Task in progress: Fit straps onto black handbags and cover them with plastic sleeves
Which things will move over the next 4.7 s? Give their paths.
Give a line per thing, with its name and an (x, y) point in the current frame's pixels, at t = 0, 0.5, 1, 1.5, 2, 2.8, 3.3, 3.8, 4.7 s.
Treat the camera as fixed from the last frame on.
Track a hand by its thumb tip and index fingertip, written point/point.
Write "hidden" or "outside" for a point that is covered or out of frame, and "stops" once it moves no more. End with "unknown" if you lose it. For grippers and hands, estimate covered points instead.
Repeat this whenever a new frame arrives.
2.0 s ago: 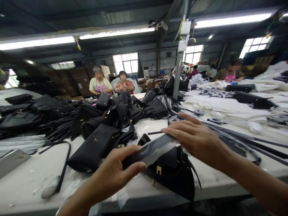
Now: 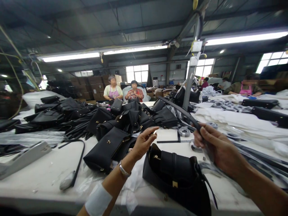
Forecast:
black handbag with gold clasp: (176, 179) (175, 182) (172, 183) (175, 183) (179, 187) (179, 186) (181, 185) (177, 185) (180, 187)
black strap with plastic sleeve: (205, 141) (187, 158) (179, 160) (166, 139) (188, 120) (207, 152) (210, 147) (197, 147) (219, 149)
left hand: (157, 134)/(158, 127) (147, 128)/(151, 127) (142, 128)/(146, 127) (172, 145)/(173, 139) (181, 149)/(182, 143) (182, 154)/(183, 148) (178, 148)/(178, 142) (181, 150)/(179, 142) (182, 152)/(180, 145)
right hand: (201, 126)/(196, 128) (181, 150)/(177, 148) (176, 157)/(173, 157) (169, 138)/(166, 130) (183, 116)/(178, 124) (192, 147)/(187, 143) (190, 146)/(187, 144) (188, 147)/(185, 146) (190, 147)/(187, 148)

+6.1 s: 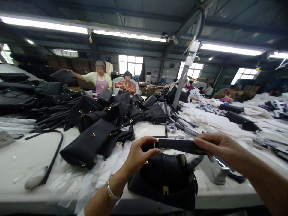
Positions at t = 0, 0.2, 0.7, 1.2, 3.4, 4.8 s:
black handbag with gold clasp: (164, 180) (164, 180) (164, 181) (163, 181) (164, 182) (175, 183)
black strap with plastic sleeve: (180, 146) (174, 148) (170, 151) (161, 149) (159, 154) (154, 148)
left hand: (160, 150)/(157, 141) (160, 152)/(157, 143) (164, 156)/(161, 146) (153, 147)/(152, 144) (150, 159)/(148, 151) unknown
right hand: (197, 140)/(201, 147) (182, 145)/(194, 156) (173, 144)/(185, 155) (162, 153)/(158, 146) (168, 154)/(172, 159) (156, 163)/(159, 166)

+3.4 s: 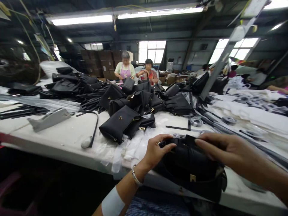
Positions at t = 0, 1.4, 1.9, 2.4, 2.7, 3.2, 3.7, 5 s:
black handbag with gold clasp: (191, 168) (202, 172) (202, 174) (194, 177) (191, 174) (195, 173) (190, 173) (204, 161)
black strap with plastic sleeve: (187, 142) (181, 136) (182, 136) (179, 136) (182, 135) (174, 143) (162, 144) (208, 120)
right hand: (199, 143)/(202, 149) (182, 150)/(185, 154) (182, 150)/(184, 153) (180, 148)/(183, 154) (180, 147)/(178, 152) (177, 151)/(175, 141) (173, 148)/(174, 145) (218, 103)/(203, 105)

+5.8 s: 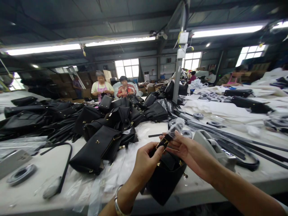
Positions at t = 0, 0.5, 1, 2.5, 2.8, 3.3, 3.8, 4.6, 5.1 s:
black handbag with gold clasp: (166, 178) (166, 176) (172, 176) (190, 169) (188, 168) (186, 168) (187, 167) (190, 165) (187, 164)
black strap with plastic sleeve: (174, 130) (176, 125) (179, 124) (184, 128) (180, 126) (178, 126) (178, 125) (182, 124) (182, 122)
left hand: (164, 147)/(166, 150) (159, 137)/(161, 145) (176, 119)/(181, 133) (192, 144)/(187, 150) (184, 141)/(183, 147) (183, 146)/(181, 150) (177, 134)/(180, 145) (185, 138)/(186, 140) (177, 139)/(176, 146)
right hand: (173, 131)/(165, 134) (170, 141)/(162, 139) (175, 142)/(166, 144) (180, 151)/(169, 156) (171, 157)/(162, 157) (172, 155)/(163, 151) (172, 155)/(164, 162) (172, 152)/(162, 160) (172, 150)/(162, 157)

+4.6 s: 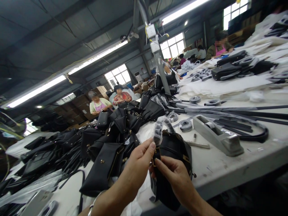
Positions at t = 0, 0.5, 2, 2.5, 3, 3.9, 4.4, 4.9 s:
black handbag with gold clasp: (173, 168) (173, 167) (171, 166) (172, 165) (171, 165) (164, 168) (161, 171) (159, 174)
black strap with plastic sleeve: (159, 125) (161, 123) (155, 120) (154, 121) (153, 121) (152, 125) (153, 130) (154, 134)
left hand: (159, 142)/(166, 142) (157, 144)/(161, 149) (147, 151)/(151, 147) (150, 153)/(154, 153) (148, 155)/(152, 152) (147, 162)/(150, 159) unknown
right hand: (155, 159)/(150, 169) (155, 156)/(150, 165) (153, 156)/(150, 165) (153, 159)/(151, 169) (153, 159)/(151, 166) (153, 165)/(149, 158) unknown

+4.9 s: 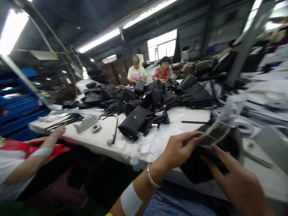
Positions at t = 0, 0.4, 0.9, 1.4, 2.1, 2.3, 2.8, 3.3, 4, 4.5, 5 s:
black handbag with gold clasp: (211, 153) (206, 154) (237, 152) (226, 147) (227, 144) (227, 144) (227, 140) (230, 140) (227, 139) (225, 140) (223, 143)
black strap with plastic sleeve: (227, 114) (216, 113) (203, 88) (206, 100) (205, 104) (204, 103) (203, 102) (207, 103) (203, 103) (201, 104) (196, 105)
left hand: (202, 142)/(207, 135) (195, 155)/(197, 142) (248, 132)/(236, 125) (242, 139)/(232, 141) (238, 146)/(229, 143) (235, 144)/(229, 143) (236, 141)/(225, 142) (242, 140)/(231, 137) (237, 141)/(228, 141) (236, 143)/(228, 142) (235, 144)/(229, 142)
right hand: (210, 162)/(209, 145) (213, 157)/(211, 155) (236, 124)/(229, 122) (251, 156)/(249, 151) (235, 149)/(230, 152) (234, 147)/(230, 150) (237, 145)/(232, 146) (238, 145)/(231, 146) (235, 144)/(229, 144) (234, 144)/(229, 143) (241, 145)/(234, 144)

